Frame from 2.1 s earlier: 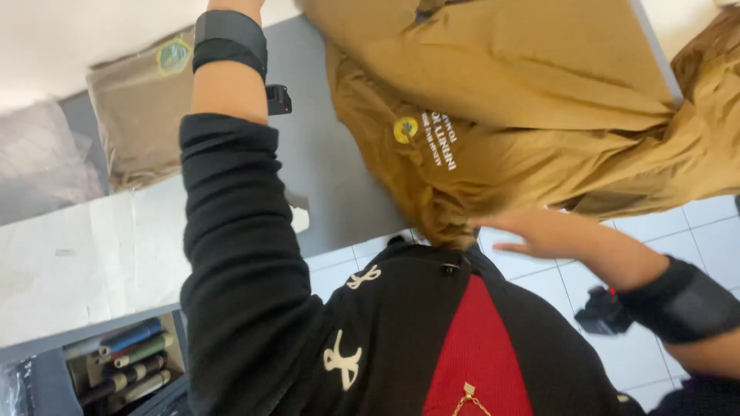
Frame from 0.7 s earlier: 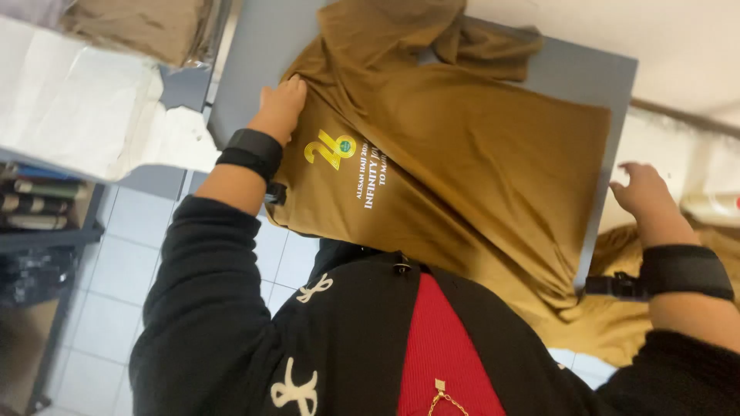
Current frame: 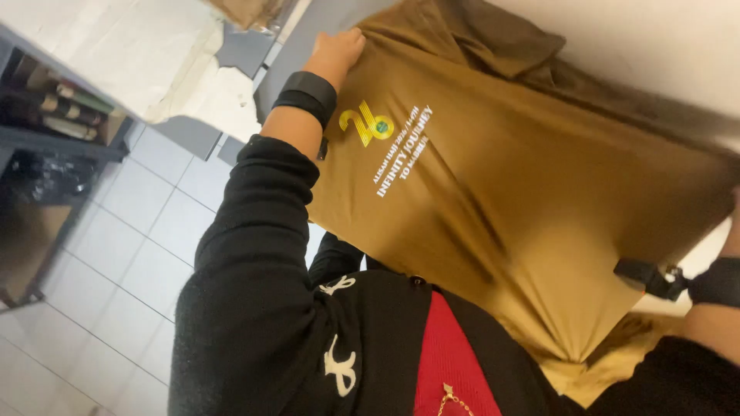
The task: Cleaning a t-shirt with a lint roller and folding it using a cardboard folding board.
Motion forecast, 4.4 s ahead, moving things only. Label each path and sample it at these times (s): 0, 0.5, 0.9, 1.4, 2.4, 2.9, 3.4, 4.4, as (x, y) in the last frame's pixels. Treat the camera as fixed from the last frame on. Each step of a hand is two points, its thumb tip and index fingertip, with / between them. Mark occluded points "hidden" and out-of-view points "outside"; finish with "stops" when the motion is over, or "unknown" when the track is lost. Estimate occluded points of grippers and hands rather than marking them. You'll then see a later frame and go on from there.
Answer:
brown printed t-shirt: (491, 179) (488, 172) (504, 168) (503, 149) (493, 165) (519, 158) (528, 161) (464, 193)
left hand: (348, 56)/(357, 46) (339, 70)/(370, 16) (354, 64)/(388, 6) (347, 56)/outside (336, 55)/(369, 17) (335, 63)/(369, 18) (342, 53)/outside outside
right hand: (663, 186)/(684, 175) (622, 279)/(645, 276) (596, 335)/(606, 340) (593, 321)/(608, 318) (672, 156)/(694, 133) outside outside (552, 354)/(586, 362)

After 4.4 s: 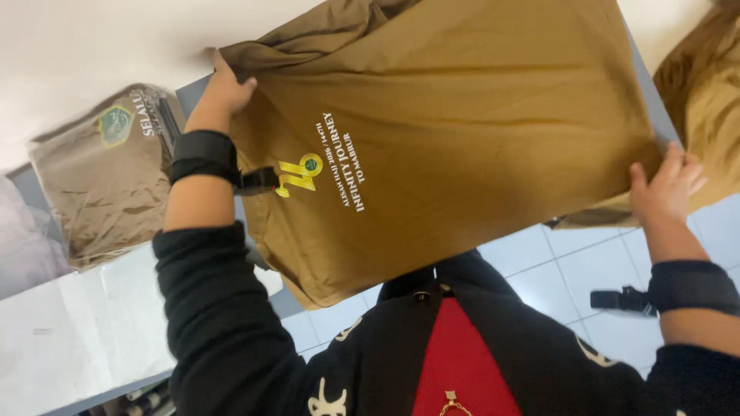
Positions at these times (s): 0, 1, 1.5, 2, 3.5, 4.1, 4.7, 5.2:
brown printed t-shirt: (434, 139) (426, 125) (429, 127) (425, 133) (432, 151) (436, 150) (438, 155) (439, 146)
lint roller with red handle: hidden outside hidden hidden (471, 164) (435, 173) (457, 159) (523, 134)
left hand: (250, 77)/(214, 54) (291, 206)/(262, 156) (294, 217)/(268, 169) (259, 193)/(254, 171) (337, 244)/(314, 224) stops

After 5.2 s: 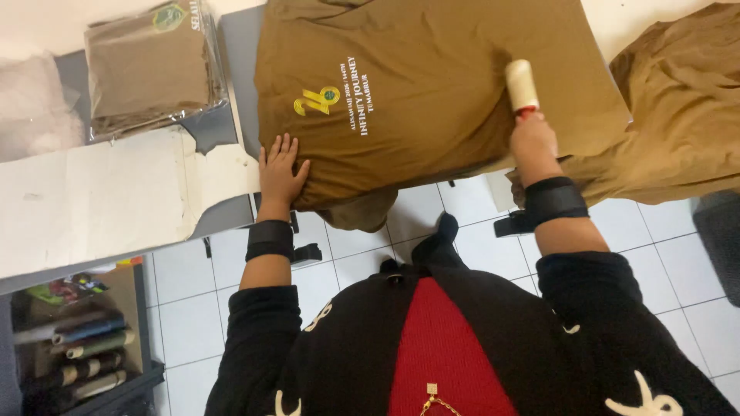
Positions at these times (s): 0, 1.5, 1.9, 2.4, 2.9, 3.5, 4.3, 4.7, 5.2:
brown printed t-shirt: (439, 81) (429, 80) (411, 94) (415, 83) (436, 76) (432, 69) (438, 90) (435, 88) (430, 91)
lint roller with red handle: (524, 97) (485, 94) (361, 155) (462, 84) (458, 90) (480, 126) (572, 16) (563, 29) (601, 84)
left hand: (308, 161)/(294, 137) (298, 161)/(283, 134) (298, 157)/(283, 133) (298, 158)/(285, 134) (305, 158)/(294, 135) (297, 166)/(288, 143) (305, 175)/(293, 150) (305, 177)/(293, 152) (297, 171)/(286, 146)
right hand: (518, 116)/(536, 121) (480, 121)/(497, 125) (377, 172)/(394, 167) (458, 108)/(476, 110) (469, 111)/(485, 110) (511, 128)/(514, 119) (598, 20)/(607, 9) (596, 20)/(606, 9) (633, 77)/(641, 69)

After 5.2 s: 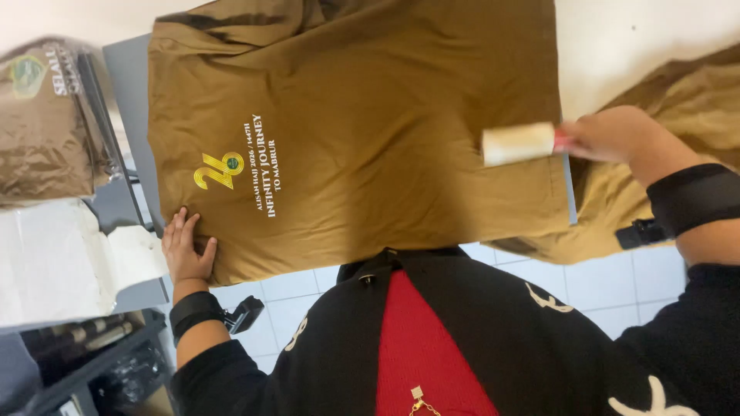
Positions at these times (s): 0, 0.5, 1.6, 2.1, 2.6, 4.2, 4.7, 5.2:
brown printed t-shirt: (358, 139) (338, 159) (293, 189) (273, 186) (254, 166) outside (356, 12) (311, 67)
lint roller with red handle: (532, 142) (497, 192) (308, 203) (323, 145) (265, 74) hidden outside outside
left hand: (213, 241)/(197, 217) (207, 229)/(189, 206) (219, 213)/(202, 189) (200, 213)/(186, 190) (194, 209)/(166, 179) (190, 179)/(169, 140) (185, 172)/(166, 135) (155, 163)/(116, 157)
right hand: (563, 140)/(573, 129) (521, 211)/(538, 204) (325, 225)/(341, 219) (330, 179)/(343, 167) (291, 100)/(298, 84) unknown

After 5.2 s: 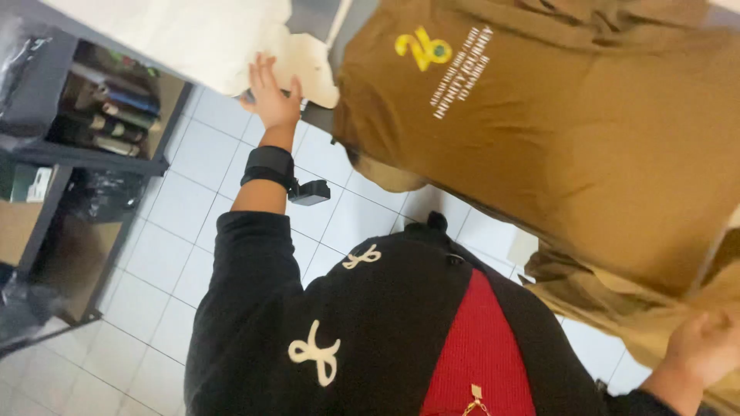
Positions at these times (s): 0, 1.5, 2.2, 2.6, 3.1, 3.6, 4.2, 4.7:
brown printed t-shirt: (543, 116) (543, 116) (543, 116) (549, 100) (521, 85) (509, 107) (478, 115) (478, 115)
white cardboard folding board: (197, 35) (448, 85) (522, 140) (488, 143) (488, 143) (488, 143) (481, 132) (470, 126)
left hand: (304, 82)/(280, 56) (312, 129)/(324, 103) (347, 140)/(327, 105) (315, 85)/(307, 78) outside outside (325, 145)/(331, 115) (315, 127)/(316, 96)

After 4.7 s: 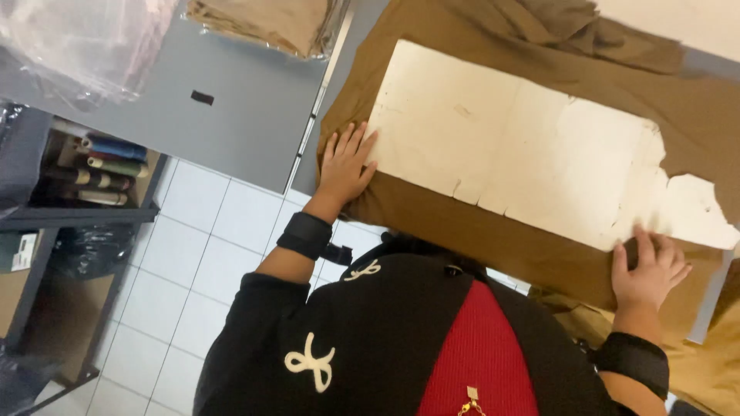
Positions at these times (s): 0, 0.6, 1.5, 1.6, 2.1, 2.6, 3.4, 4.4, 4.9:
brown printed t-shirt: (538, 133) (538, 133) (538, 133) (538, 133) (538, 133) (538, 133) (512, 170) (559, 141) (578, 140)
white cardboard folding board: (538, 150) (550, 139) (527, 137) (520, 135) (522, 130) (594, 94) stops
left hand: (375, 160)/(375, 129) (375, 158)/(377, 125) (366, 151)/(357, 120) (364, 150)/(354, 119) (367, 144)/(354, 118) (329, 155)/(303, 141) (375, 236)/(369, 232) unknown
right hand: (619, 246)/(638, 228) (624, 241)/(634, 221) (613, 241)/(618, 222) (609, 243)/(614, 224) (617, 237)/(626, 220) (629, 247)/(670, 229) (661, 265)/(662, 262) outside (685, 216)/(717, 192)

